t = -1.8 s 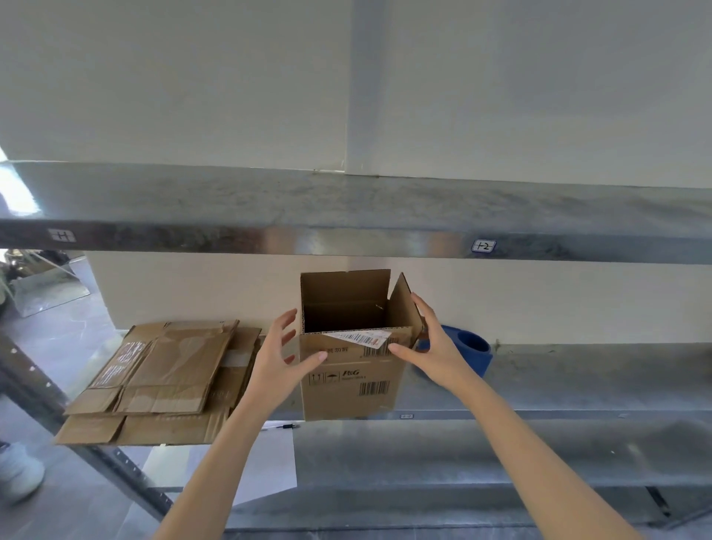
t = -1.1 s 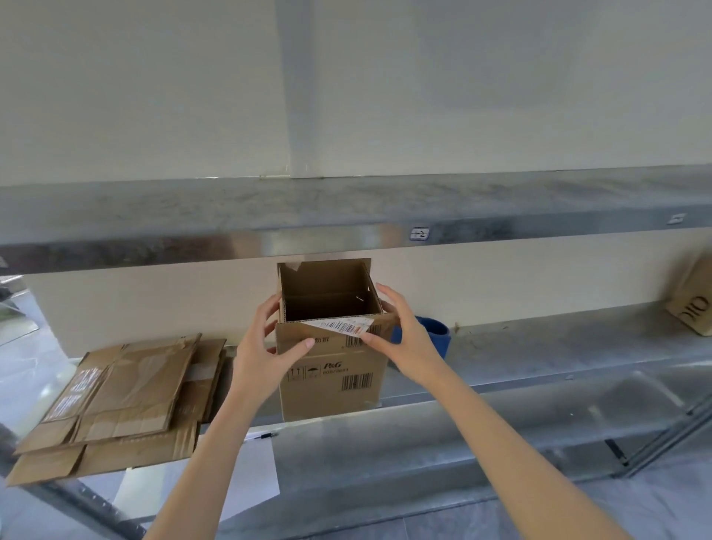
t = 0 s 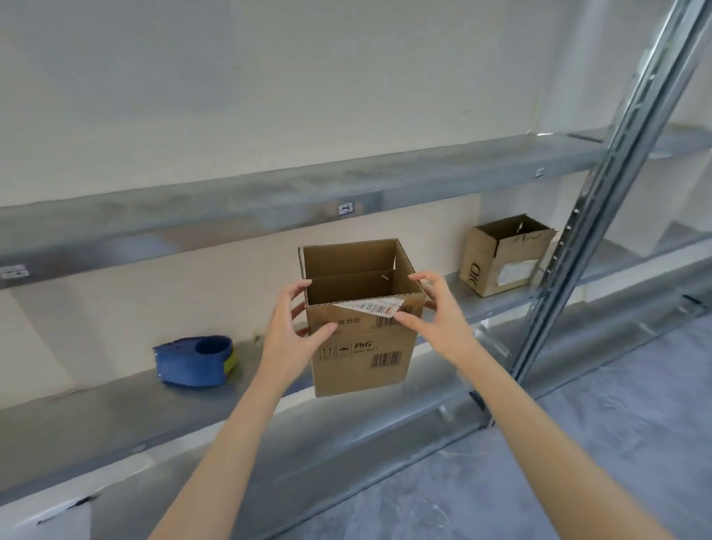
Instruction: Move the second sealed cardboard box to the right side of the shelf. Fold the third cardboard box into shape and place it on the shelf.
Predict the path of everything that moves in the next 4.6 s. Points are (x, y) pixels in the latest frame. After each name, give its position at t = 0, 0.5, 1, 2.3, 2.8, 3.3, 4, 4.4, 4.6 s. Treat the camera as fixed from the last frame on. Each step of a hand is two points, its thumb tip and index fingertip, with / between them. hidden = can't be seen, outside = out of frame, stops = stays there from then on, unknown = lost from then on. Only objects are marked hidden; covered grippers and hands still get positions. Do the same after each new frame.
open P&G cardboard box with white label: (360, 324) (445, 262) (481, 249) (489, 244) hidden hidden hidden hidden hidden
left hand: (337, 321)/(312, 282) (425, 270)/(410, 235) (457, 263)/(442, 234) (339, 288)/(306, 268) (99, 420)/(36, 397) outside outside outside outside
right hand: (394, 314)/(407, 279) (469, 264)/(477, 238) (491, 254)/(496, 230) (372, 265)/(359, 242) (167, 362)/(156, 328) outside outside outside outside

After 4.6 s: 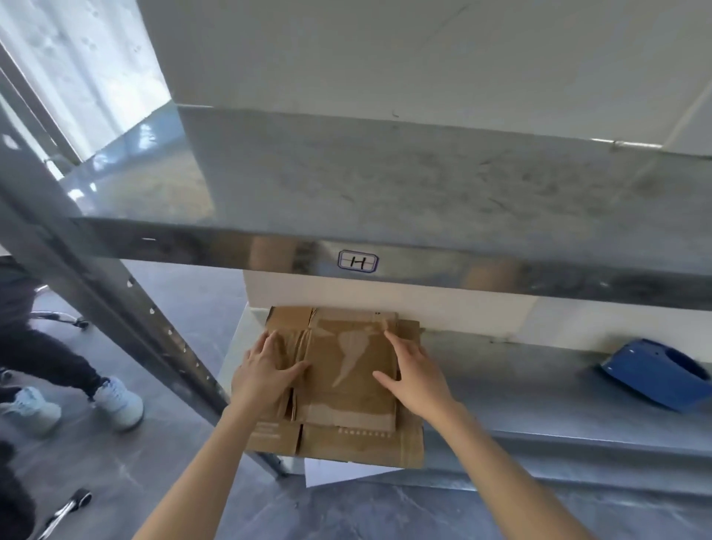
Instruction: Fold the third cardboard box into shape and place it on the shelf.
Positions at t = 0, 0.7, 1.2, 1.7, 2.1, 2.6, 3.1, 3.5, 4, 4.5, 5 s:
small brown cardboard box with torn patch: (339, 370) (350, 353) (506, 372) (597, 368) (597, 369) (589, 373) (583, 375) (581, 375) (550, 382) (558, 378) (561, 380)
left hand: (308, 358)/(276, 328) (315, 348)/(272, 308) (478, 386)/(430, 321) (556, 399)/(551, 324) (556, 384)/(541, 336) (556, 365)/(549, 346) (547, 364)/(547, 325) (544, 365)/(541, 341) (514, 379)/(519, 355) (520, 373)/(527, 354) (546, 379)/(553, 353)
right hand: (374, 370)/(388, 326) (388, 350)/(410, 304) (542, 370)/(582, 315) (635, 380)/(658, 346) (641, 377)/(655, 338) (641, 364)/(651, 372) (629, 363)/(638, 323) (629, 370)/(620, 343) (592, 382)/(589, 355) (599, 381)/(594, 359) (578, 378)/(567, 355)

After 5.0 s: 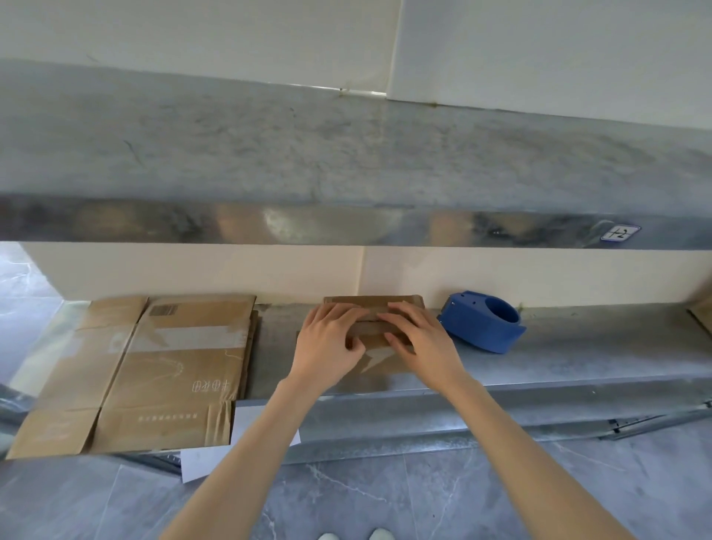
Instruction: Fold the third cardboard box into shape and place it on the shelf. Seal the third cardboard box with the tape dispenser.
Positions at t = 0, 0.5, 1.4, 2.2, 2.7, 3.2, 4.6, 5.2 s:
small brown cardboard box with torn patch: (375, 337) (400, 335) (414, 335) (411, 335) (400, 355) (393, 358) stops
blue tape dispenser: (482, 322) (482, 322) (469, 321) (498, 306) (412, 315) (414, 319) (417, 323) (421, 320)
left hand: (356, 338)/(365, 312) (397, 340)/(394, 323) (386, 342)/(391, 327) (375, 345)/(375, 320) (375, 341)/(372, 315) (373, 341)/(369, 315) (359, 311)/(385, 293) (356, 313)/(380, 306)
right hand: (388, 334)/(382, 313) (422, 322)/(417, 303) (472, 332)/(466, 292) (501, 318)/(505, 276) (412, 333)/(400, 287) (413, 336)/(398, 290) (414, 345)/(404, 302) (422, 338)/(410, 295)

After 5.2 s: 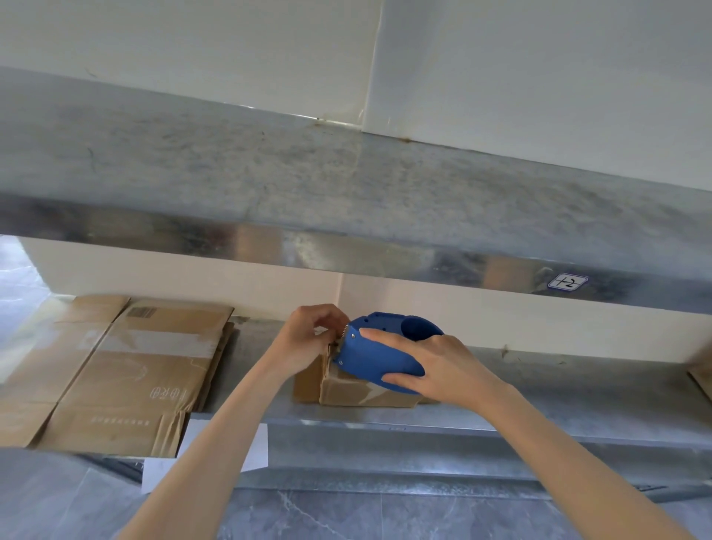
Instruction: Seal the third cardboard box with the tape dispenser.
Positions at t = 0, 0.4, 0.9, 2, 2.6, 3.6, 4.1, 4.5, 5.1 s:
small brown cardboard box with torn patch: (356, 384) (362, 369) (360, 370) (359, 374) (360, 375) (362, 374) (372, 379) (386, 366) (394, 368)
blue tape dispenser: (388, 351) (429, 353) (428, 363) (425, 349) (424, 350) (422, 349) (426, 349) (476, 353) (529, 362)
left hand: (325, 336)/(347, 331) (325, 339)/(323, 327) (326, 352)/(323, 336) (312, 345)/(316, 350) (318, 348)/(314, 327) (343, 367)/(343, 324) (384, 386)/(365, 326) (386, 387)/(367, 326) (388, 388)/(373, 328)
right hand: (383, 369)/(371, 323) (423, 366)/(410, 316) (414, 369)/(400, 324) (398, 351)/(379, 318) (399, 352)/(381, 318) (399, 353)/(381, 318) (401, 351)/(382, 316) (450, 357)/(425, 322) (502, 363)/(474, 329)

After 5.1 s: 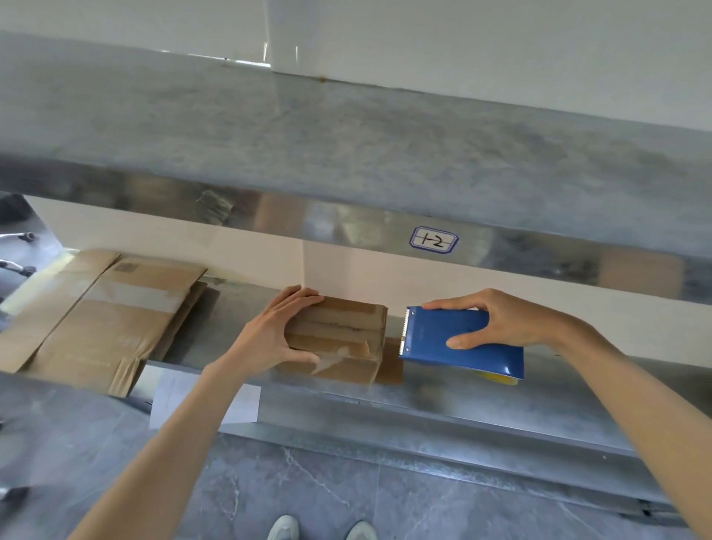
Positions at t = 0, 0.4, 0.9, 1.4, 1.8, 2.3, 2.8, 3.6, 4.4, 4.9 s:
small brown cardboard box with torn patch: (338, 338) (338, 338) (336, 338) (336, 338) (336, 339) (335, 337) (327, 337) stops
blue tape dispenser: (462, 343) (457, 343) (434, 339) (423, 354) (436, 356) stops
left hand: (325, 358)/(323, 296) (324, 357)/(322, 296) (325, 359)/(322, 297) (326, 356)/(322, 297) (325, 357)/(321, 295) (326, 355)/(323, 294) (320, 356)/(322, 294) (326, 353)/(310, 288) (314, 307)/(308, 284) (313, 311)/(307, 284)
right hand: (445, 343)/(423, 304) (436, 343)/(416, 305) (410, 339)/(390, 303) (396, 348)/(387, 308) (423, 356)/(441, 325) (427, 346)/(443, 326) (326, 346)/(324, 312) (336, 326)/(341, 298) (340, 310)/(352, 288) (343, 309)/(360, 281)

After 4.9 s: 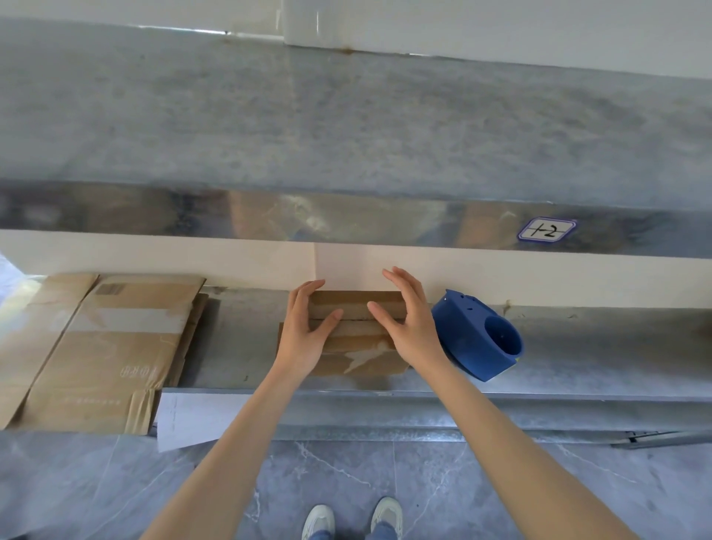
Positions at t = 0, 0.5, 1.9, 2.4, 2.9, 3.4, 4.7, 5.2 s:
small brown cardboard box with torn patch: (354, 333) (355, 332) (355, 332) (355, 333) (355, 333) (340, 333) (347, 342) (359, 350)
left hand: (337, 310)/(326, 282) (341, 311)/(328, 282) (341, 358)/(327, 289) (342, 335)/(335, 288) (339, 338)/(336, 294) (309, 335)/(295, 288) (333, 346)/(314, 321) (367, 375)/(326, 334)
right hand: (370, 304)/(382, 272) (366, 308)/(378, 281) (370, 353)/(376, 288) (374, 319)/(371, 289) (377, 328)/(367, 300) (386, 319)/(382, 299) (372, 331)/(368, 305) (409, 346)/(395, 303)

